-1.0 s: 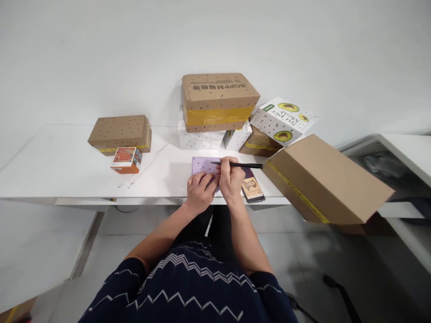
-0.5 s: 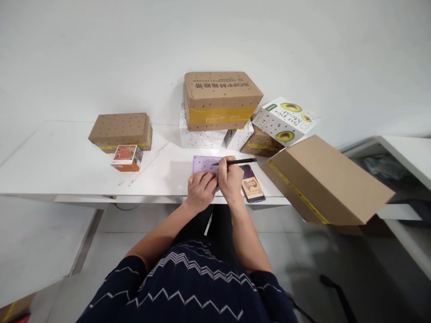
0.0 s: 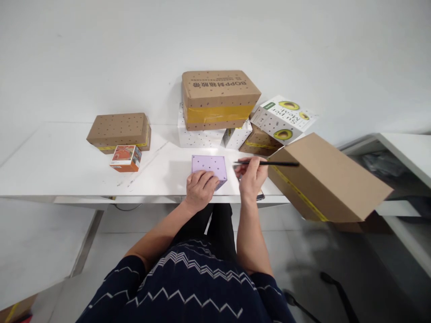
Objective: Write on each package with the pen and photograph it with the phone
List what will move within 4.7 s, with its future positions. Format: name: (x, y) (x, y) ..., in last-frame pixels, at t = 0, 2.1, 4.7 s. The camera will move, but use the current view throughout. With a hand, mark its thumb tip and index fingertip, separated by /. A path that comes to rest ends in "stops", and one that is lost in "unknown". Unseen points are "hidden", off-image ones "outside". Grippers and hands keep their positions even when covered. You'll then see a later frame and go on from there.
small purple box: (209, 169) (209, 169) (160, 158)
black pen: (267, 163) hidden (220, 177)
smartphone in a picture case: (259, 195) (203, 206) (245, 174)
right hand: (251, 157)/(243, 160) (219, 193)/(193, 192) (239, 181)/(249, 175)

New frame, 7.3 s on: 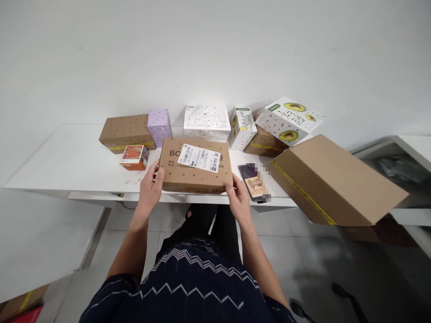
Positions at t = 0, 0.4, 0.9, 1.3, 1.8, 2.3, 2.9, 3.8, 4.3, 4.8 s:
black pen: hidden hidden hidden hidden (239, 179) (242, 182) (265, 178) (245, 141) (243, 140) (241, 140)
brown BOPP cardboard box with shipping label: (195, 166) (197, 169) (196, 168) (197, 168) (199, 161) (199, 161) (204, 166) stops
left hand: (163, 171)/(159, 160) (168, 173)/(165, 162) (192, 192)/(196, 188) (201, 187)/(204, 184) (199, 181)/(204, 176) (173, 177)/(170, 168) (175, 167)/(169, 156) (219, 168)/(217, 162) stops
right hand: (228, 184)/(228, 171) (226, 187)/(226, 177) (230, 184)/(230, 180) (230, 184)/(229, 182) (237, 184)/(237, 184) (236, 184)/(238, 186) (256, 181)/(256, 179) (230, 140)/(229, 142) (229, 141)/(228, 146) (228, 142)/(227, 146)

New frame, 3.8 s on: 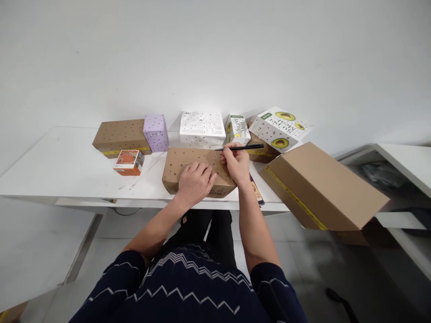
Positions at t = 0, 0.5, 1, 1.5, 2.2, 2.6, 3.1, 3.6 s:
smartphone in a picture case: (257, 192) (257, 192) (257, 192) (257, 192) (257, 192) (257, 192) (249, 182) (257, 190)
right hand: (225, 147)/(225, 149) (224, 149)/(223, 153) (223, 149)/(223, 153) (223, 149)/(223, 153) (230, 186)/(230, 187) (230, 187)/(228, 184) (239, 188)/(252, 181) (252, 188)/(257, 183)

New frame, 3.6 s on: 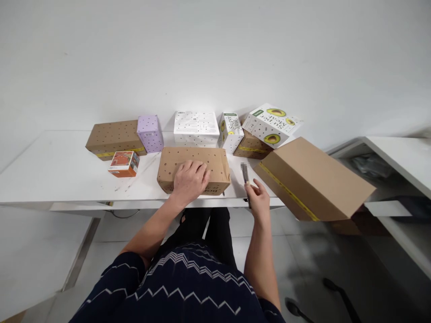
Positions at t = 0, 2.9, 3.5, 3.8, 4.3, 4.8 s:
smartphone in a picture case: (246, 184) (223, 173) (244, 179) (245, 178) (248, 184) (248, 184)
brown BOPP cardboard box with shipping label: (193, 170) (193, 170) (193, 170) (193, 170) (174, 174) (139, 176)
left hand: (207, 172)/(207, 167) (207, 174)/(208, 169) (207, 173)/(206, 168) (211, 179)/(207, 167) (183, 188)/(185, 169) (155, 181)/(151, 165)
right hand: (246, 184)/(251, 179) (241, 165)/(217, 158) (242, 184)/(250, 178) (239, 183)/(248, 178) (204, 191)/(203, 180) (176, 174)/(176, 164)

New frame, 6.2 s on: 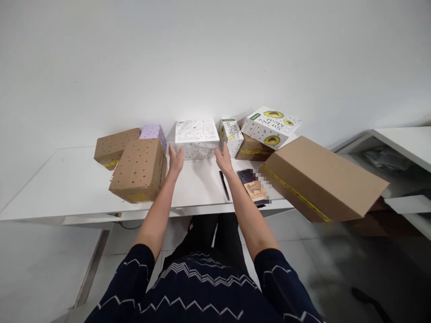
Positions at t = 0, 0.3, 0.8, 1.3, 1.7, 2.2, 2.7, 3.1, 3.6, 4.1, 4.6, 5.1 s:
black pen: (224, 185) (224, 185) hidden hidden hidden hidden hidden hidden hidden hidden (251, 170) (229, 157)
white Super Meal avocado box: (197, 138) (198, 146) (201, 176) (200, 180) (200, 174) (201, 178) (201, 177) (200, 175) (202, 173) stops
right hand: (214, 147)/(221, 140) (221, 154)/(219, 153) (231, 200)/(224, 194) (242, 193)/(233, 185) (229, 192)/(230, 178) (227, 205)/(227, 195) (229, 186)/(225, 180) (223, 196)/(224, 187) (234, 191)/(232, 186) (231, 187)/(232, 184) (247, 176)/(247, 176) (214, 159)/(215, 161)

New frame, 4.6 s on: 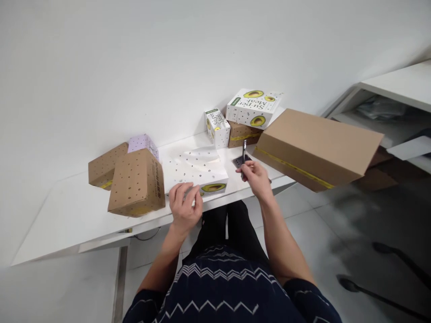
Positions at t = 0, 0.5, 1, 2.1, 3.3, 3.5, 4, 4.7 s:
black pen: (244, 158) (214, 153) (206, 161) (241, 159) hidden hidden hidden hidden
smartphone in a picture case: (244, 163) (244, 163) (244, 163) (244, 163) (246, 169) (259, 176) (198, 204) (184, 200)
left hand: (197, 193)/(201, 187) (203, 189)/(202, 180) (203, 190)/(200, 182) (203, 187)/(200, 183) (204, 184)/(200, 180) (203, 184)/(200, 180) (207, 193)/(211, 184) (199, 193)/(183, 183)
right hand: (240, 165)/(241, 165) (199, 159)/(202, 160) (192, 169)/(194, 171) (234, 158)/(235, 163) (244, 175)/(252, 167) (266, 169)/(256, 167) (213, 186)/(188, 193) (198, 183)/(173, 191)

